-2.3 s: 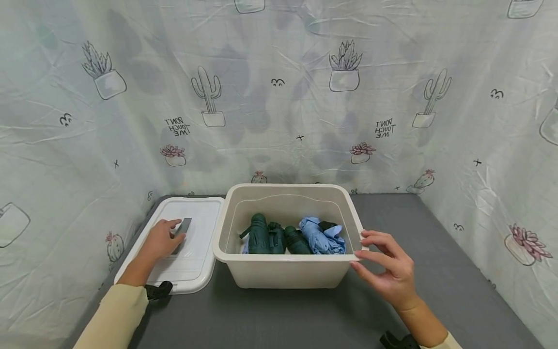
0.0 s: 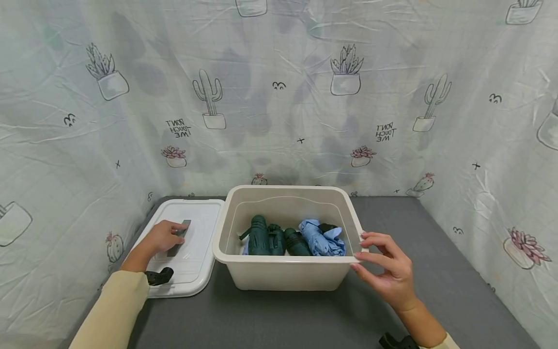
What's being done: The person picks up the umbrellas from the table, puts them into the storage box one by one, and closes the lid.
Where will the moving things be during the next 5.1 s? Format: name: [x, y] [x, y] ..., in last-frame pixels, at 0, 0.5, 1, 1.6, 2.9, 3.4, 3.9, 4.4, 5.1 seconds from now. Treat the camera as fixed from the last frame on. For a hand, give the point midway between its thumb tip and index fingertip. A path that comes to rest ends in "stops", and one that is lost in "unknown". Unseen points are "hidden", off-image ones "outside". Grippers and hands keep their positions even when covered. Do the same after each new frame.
white box lid with gray handle: [178, 240] [176, 239] [174, 235] [172, 228] [198, 209] [222, 202] [249, 200] [268, 205] [283, 210]
left hand: [179, 235] [178, 234] [175, 228] [172, 221] [197, 200] [222, 193] [249, 195] [269, 201] [286, 209]

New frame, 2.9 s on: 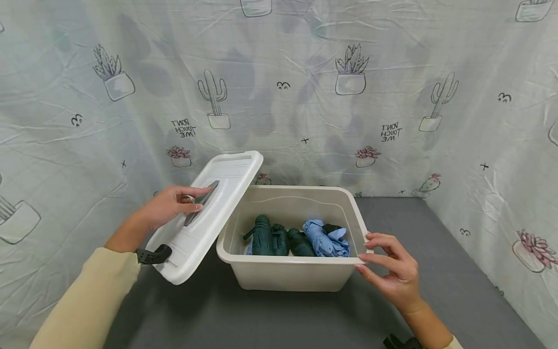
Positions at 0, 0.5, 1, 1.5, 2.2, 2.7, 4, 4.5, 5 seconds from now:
white box lid with gray handle: [202, 208] [226, 202] [253, 200] [272, 206] [287, 210] [291, 214] [293, 220] stops
left hand: [202, 200] [226, 193] [253, 195] [273, 201] [290, 209] [294, 213] [296, 219] [276, 207] [246, 198]

